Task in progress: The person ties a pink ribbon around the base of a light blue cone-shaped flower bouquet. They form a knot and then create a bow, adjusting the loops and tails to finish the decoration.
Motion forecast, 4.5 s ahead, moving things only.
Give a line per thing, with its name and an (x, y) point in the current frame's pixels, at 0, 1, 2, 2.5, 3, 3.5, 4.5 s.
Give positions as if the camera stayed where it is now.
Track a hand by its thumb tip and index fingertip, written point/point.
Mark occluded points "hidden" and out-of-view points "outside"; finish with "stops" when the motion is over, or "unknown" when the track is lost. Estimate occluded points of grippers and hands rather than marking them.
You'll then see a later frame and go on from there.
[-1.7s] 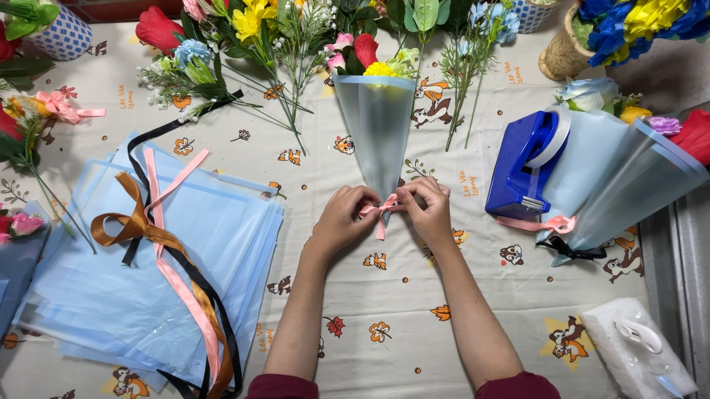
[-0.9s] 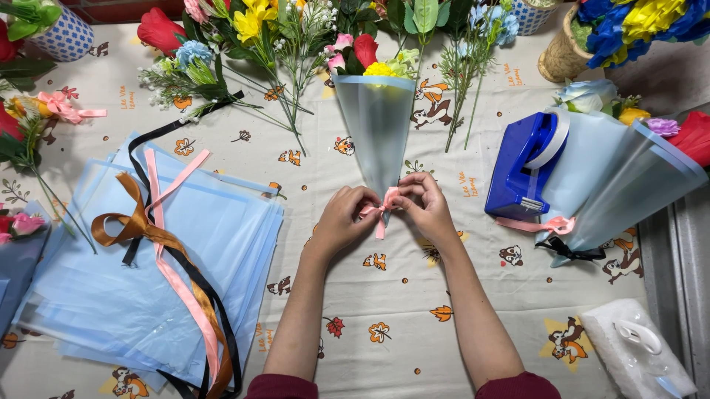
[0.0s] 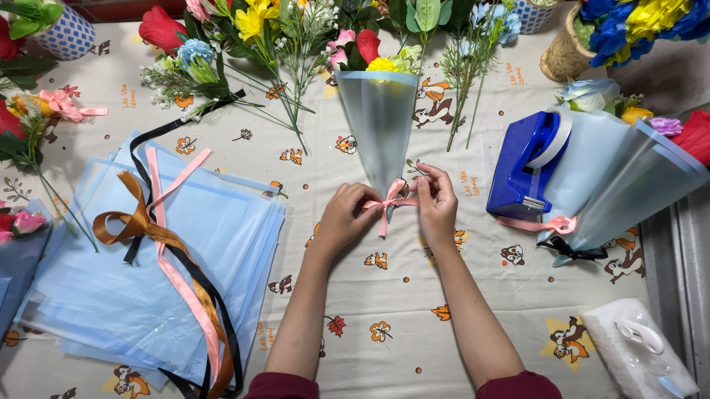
left hand: (383, 209)/(381, 202) (365, 203)/(372, 184) (371, 204)/(378, 189) (379, 211)/(379, 194) (376, 203)/(370, 185) (390, 212)/(383, 193) (369, 195)/(379, 183)
right hand: (420, 177)/(416, 165) (384, 202)/(384, 194) (382, 205)/(387, 200) (384, 199)/(389, 197) (382, 201)/(385, 198) (388, 196)/(394, 196) (389, 198)/(397, 205)

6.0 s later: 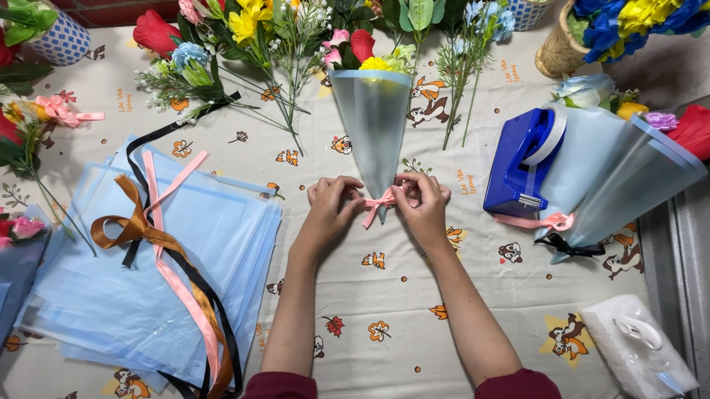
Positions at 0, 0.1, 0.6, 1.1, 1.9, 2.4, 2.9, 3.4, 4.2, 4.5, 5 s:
light blue cone-wrapped bouquet with red and yellow flowers: (373, 111) (372, 111) (370, 112) (369, 118) (376, 132) (372, 134) (366, 156) (369, 157) (374, 155) (361, 157) (393, 135)
pink satin ribbon bow: (380, 202) (380, 201) (380, 202) (383, 205) (394, 217) (378, 211) (385, 237) (397, 235) (413, 237) (404, 239) (419, 236)
left hand: (364, 204)/(362, 189) (363, 202)/(362, 188) (366, 201)/(362, 187) (364, 202)/(360, 187) (348, 196)/(351, 190) (346, 197)/(352, 194) (343, 196)/(349, 193) (336, 195)/(343, 192) (325, 191)/(331, 190) (322, 192)/(329, 188) (313, 190)/(320, 186)
right hand: (391, 188)/(398, 179) (392, 187)/(399, 178) (390, 194)/(408, 211) (382, 219)/(396, 216) (396, 221)/(399, 217) (373, 216)/(373, 210) (380, 249)/(382, 236) (399, 246)/(399, 233) (412, 245)/(412, 233) (400, 250)/(399, 239) (416, 244)/(416, 232)

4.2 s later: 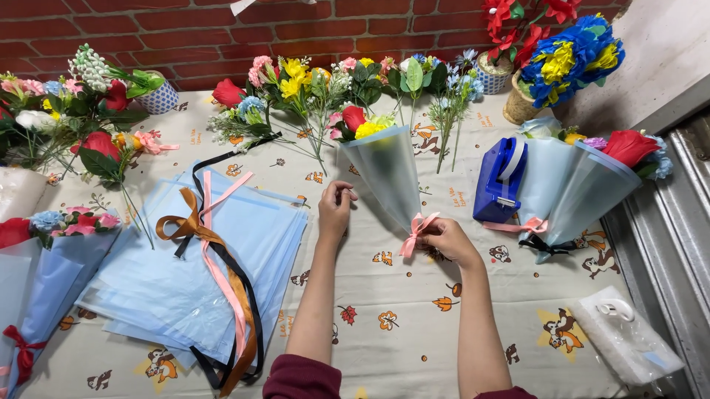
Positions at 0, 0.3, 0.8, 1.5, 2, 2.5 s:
light blue cone-wrapped bouquet with red and yellow flowers: (384, 167) (374, 169) (398, 150) (541, 137) (603, 145) (574, 160)
pink satin ribbon bow: (416, 234) (409, 235) (420, 229) (498, 212) (536, 220) (529, 227)
right hand: (415, 241)/(415, 232) (405, 244)/(404, 235) (418, 235)/(418, 226) (473, 200)/(478, 207) (533, 218)/(539, 219) (522, 234)/(542, 226)

